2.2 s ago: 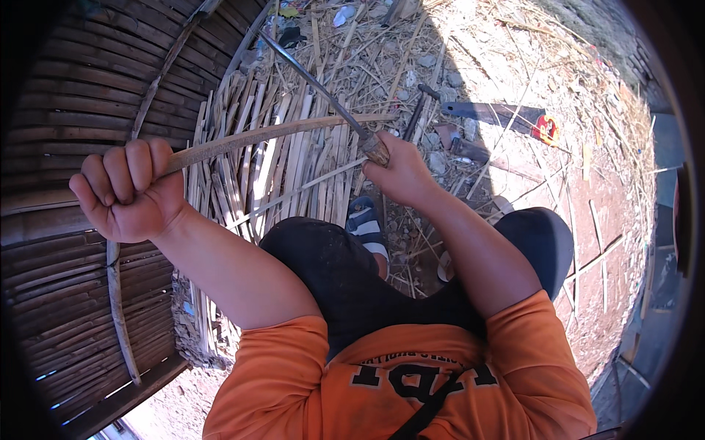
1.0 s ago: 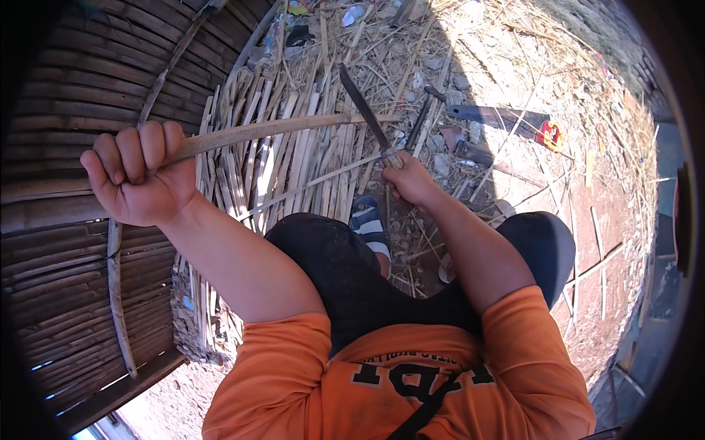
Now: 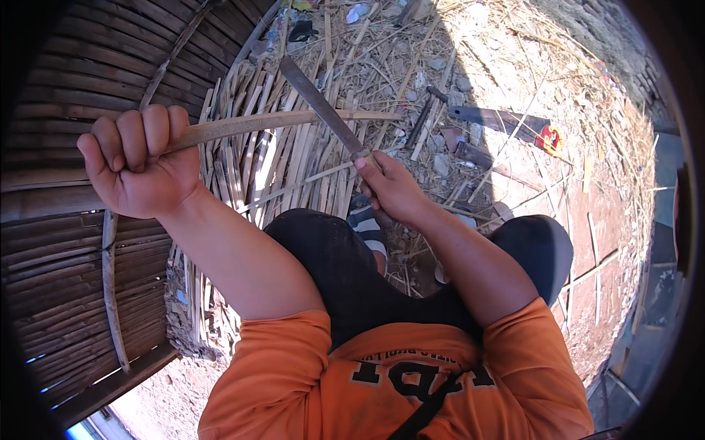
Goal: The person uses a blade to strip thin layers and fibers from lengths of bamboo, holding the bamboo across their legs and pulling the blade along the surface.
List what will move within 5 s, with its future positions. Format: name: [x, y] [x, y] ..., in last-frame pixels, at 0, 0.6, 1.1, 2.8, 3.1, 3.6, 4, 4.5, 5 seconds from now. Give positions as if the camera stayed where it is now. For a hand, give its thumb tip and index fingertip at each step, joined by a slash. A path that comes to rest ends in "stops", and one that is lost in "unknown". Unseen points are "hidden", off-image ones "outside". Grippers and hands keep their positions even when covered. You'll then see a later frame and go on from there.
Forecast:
machete with wooden handle: [334, 122] [311, 124] [298, 131] [346, 115] [344, 116] [377, 120] [380, 123] [368, 120] [347, 121]
flat tapered bamboo strip: [268, 121] [262, 120] [243, 119] [289, 118] [289, 117] [297, 117] [296, 129] [287, 129] [279, 121]
left hand: [79, 140]/[113, 166] [83, 134]/[116, 163] [90, 119]/[99, 79] [85, 141]/[102, 135] [92, 142]/[104, 132] [101, 146]/[107, 143] [91, 186]/[90, 191] [88, 184]/[88, 181] [80, 147]/[83, 135]
right hand: [362, 158]/[365, 171] [344, 161]/[346, 178] [340, 164]/[341, 186] [384, 171]/[388, 151] [374, 180]/[382, 163] [401, 170]/[407, 156] [400, 173]/[406, 160] [393, 175]/[399, 159] [378, 177]/[385, 161]

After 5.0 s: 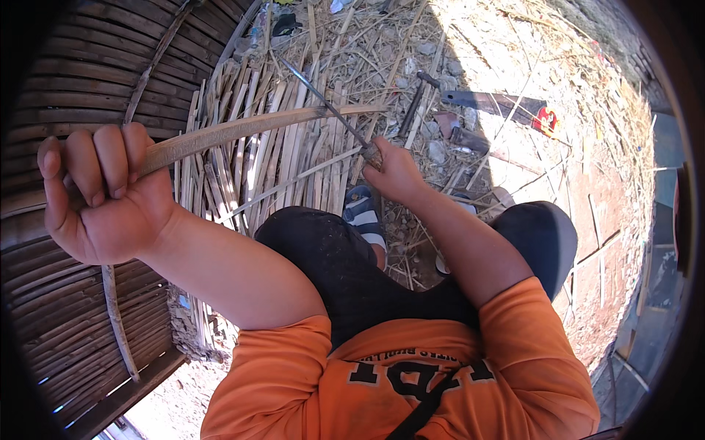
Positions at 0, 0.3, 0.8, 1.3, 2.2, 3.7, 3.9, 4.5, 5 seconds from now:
machete with wooden handle: [335, 113] [345, 115] [315, 120] [360, 111] [390, 104] [606, 121] [595, 108] [578, 97] [559, 81]
flat tapered bamboo strip: [251, 125] [248, 124] [246, 120] [256, 106] [229, 138] hidden hidden hidden hidden
thin pale bamboo strip: [303, 174] [303, 174] [303, 174] [303, 174] [303, 174] [303, 174] [303, 174] [303, 174] [301, 193]
left hand: [55, 181]/[54, 170] [47, 167]/[57, 147] [55, 191]/[59, 162] [45, 167]/[62, 120] [30, 216]/[45, 237] [162, 308]/[175, 312] [246, 270]/[236, 274] [285, 223]/[262, 205] [284, 220]/[268, 213]
right hand: [371, 169]/[377, 152] [373, 172]/[381, 156] [358, 176]/[363, 155] [372, 169]/[382, 154] [395, 156]/[402, 147] [580, 133]/[580, 137] [570, 117]/[572, 131] [560, 108]/[561, 115] [543, 102]/[540, 107]

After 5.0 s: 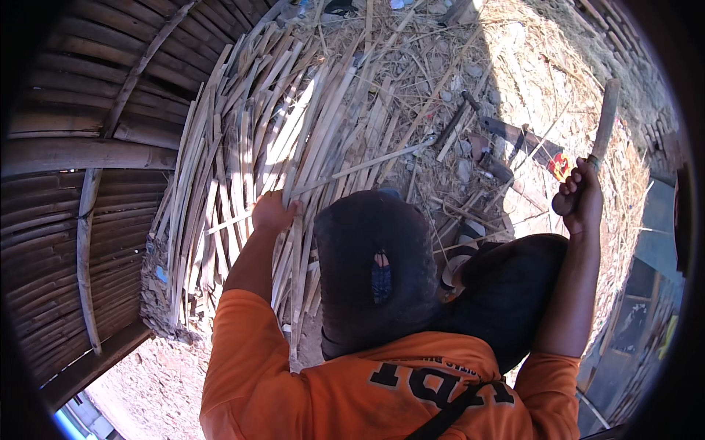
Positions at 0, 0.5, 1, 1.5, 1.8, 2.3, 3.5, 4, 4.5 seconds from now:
machete with wooden handle: [599, 146] [603, 153] [600, 151] [598, 146] [594, 142] [440, 113] [433, 183] [496, 97] [542, 83]
thin pale bamboo strip: [325, 180] [241, 145] [242, 138] [242, 138] [242, 138] hidden hidden hidden hidden
long flat bamboo strip: hidden hidden [297, 115] [297, 115] [303, 112] [365, 39] [457, 103] [449, 125] [440, 157]
left hand: [297, 205]/[279, 194] [248, 186]/[236, 181] [295, 185]/[283, 173] [309, 188]/[302, 183] [289, 179]/[284, 177] [311, 187]/[313, 199] [419, 245]/[404, 250] [405, 266]/[386, 270] [379, 286]/[359, 293]
right hand: [582, 158]/[579, 162] [583, 164]/[582, 166] [581, 166]/[579, 168] [578, 165]/[577, 167] [570, 162]/[572, 164] [515, 192]/[524, 161] [493, 199]/[501, 181] [523, 162]/[529, 147] [521, 166]/[524, 148]

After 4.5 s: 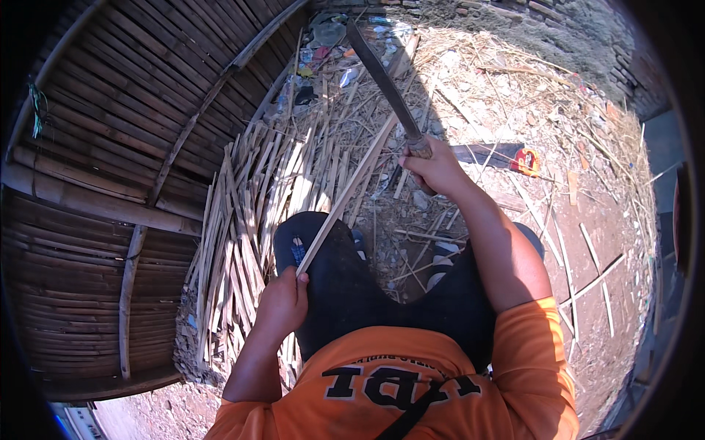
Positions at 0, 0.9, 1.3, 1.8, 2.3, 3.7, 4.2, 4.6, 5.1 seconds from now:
machete with wooden handle: [392, 96] [495, 94] [470, 87] [352, 170] [355, 173] [355, 189] [369, 133] [350, 208] [338, 229]
long flat bamboo strip: [352, 185] [375, 227] [369, 208] [364, 199] [369, 189] [372, 175] [352, 182] [367, 181] [352, 184]
left hand: [305, 274]/[297, 284] [292, 366]/[278, 345] [295, 344]/[288, 351] [303, 317]/[295, 323] [300, 313]/[292, 317] [295, 319]/[290, 324] [289, 319]/[285, 324] [288, 318]/[284, 324] [299, 328]/[286, 327]
right hand: [403, 164]/[408, 151] [451, 121]/[461, 123] [452, 122]/[462, 121] [413, 194]/[405, 179] [411, 196]/[410, 183] [419, 175]/[419, 166] [423, 165]/[421, 155] [411, 186]/[407, 173] [397, 203]/[395, 190]

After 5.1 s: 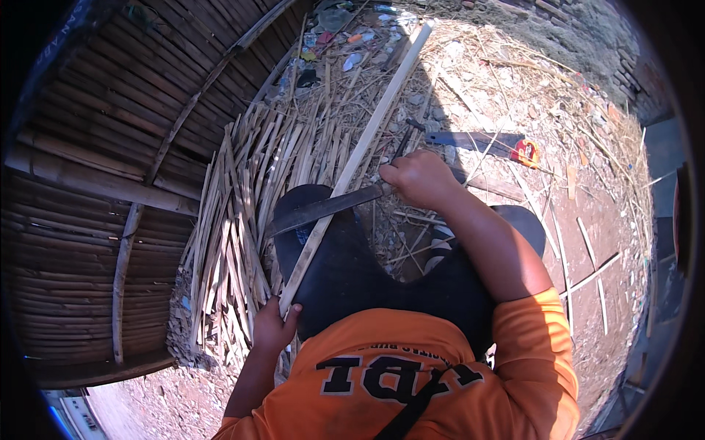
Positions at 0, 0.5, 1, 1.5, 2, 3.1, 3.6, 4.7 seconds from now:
machete with wooden handle: [339, 203] [353, 142] [394, 94] [450, 54] [540, 87] [613, 202] [610, 154] [563, 123]
long flat bamboo strip: [355, 161] [349, 170] [357, 169] [357, 156] [282, 163] [277, 188] hidden hidden
left hand: [296, 305]/[282, 304] [289, 306]/[286, 313] [290, 303]/[283, 303] [291, 303]/[288, 308] [268, 295]/[272, 301] [314, 267]/[292, 245] [285, 269]/[272, 250] [286, 262]/[274, 255]
right hand: [399, 179]/[398, 166] [409, 169]/[403, 155] [424, 145]/[426, 134] [491, 99]/[495, 89] [535, 134]/[541, 135] [580, 217]/[582, 229] [590, 163]/[596, 173] [560, 165]/[567, 167]

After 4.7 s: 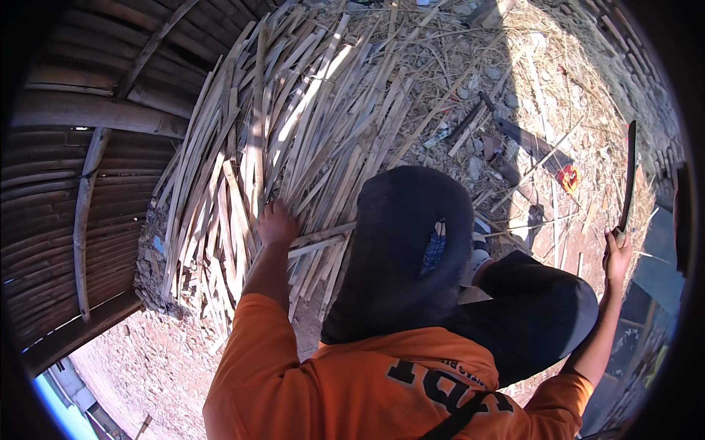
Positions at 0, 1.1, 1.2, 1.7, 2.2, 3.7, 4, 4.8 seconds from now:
machete with wooden handle: [628, 198] [623, 196] [623, 196] [619, 187] [525, 111] [498, 96] [514, 95] [434, 199]
long narrow bamboo strip: hidden [284, 132] [284, 132] [285, 122] [329, 94] [437, 147] [444, 147] [451, 157]
left hand: [290, 215]/[276, 202] [258, 203]/[251, 196] [260, 203]/[253, 196] [264, 212]/[252, 200] [264, 245]/[280, 256] [308, 306]/[300, 309] [315, 300]/[307, 308] [315, 308]/[305, 313]
right hand: [608, 230]/[611, 233] [603, 227]/[606, 232] [603, 227]/[606, 232] [601, 220]/[605, 225] [570, 184]/[580, 175] [532, 170]/[535, 151] [534, 165]/[537, 147] [510, 200]/[512, 185]

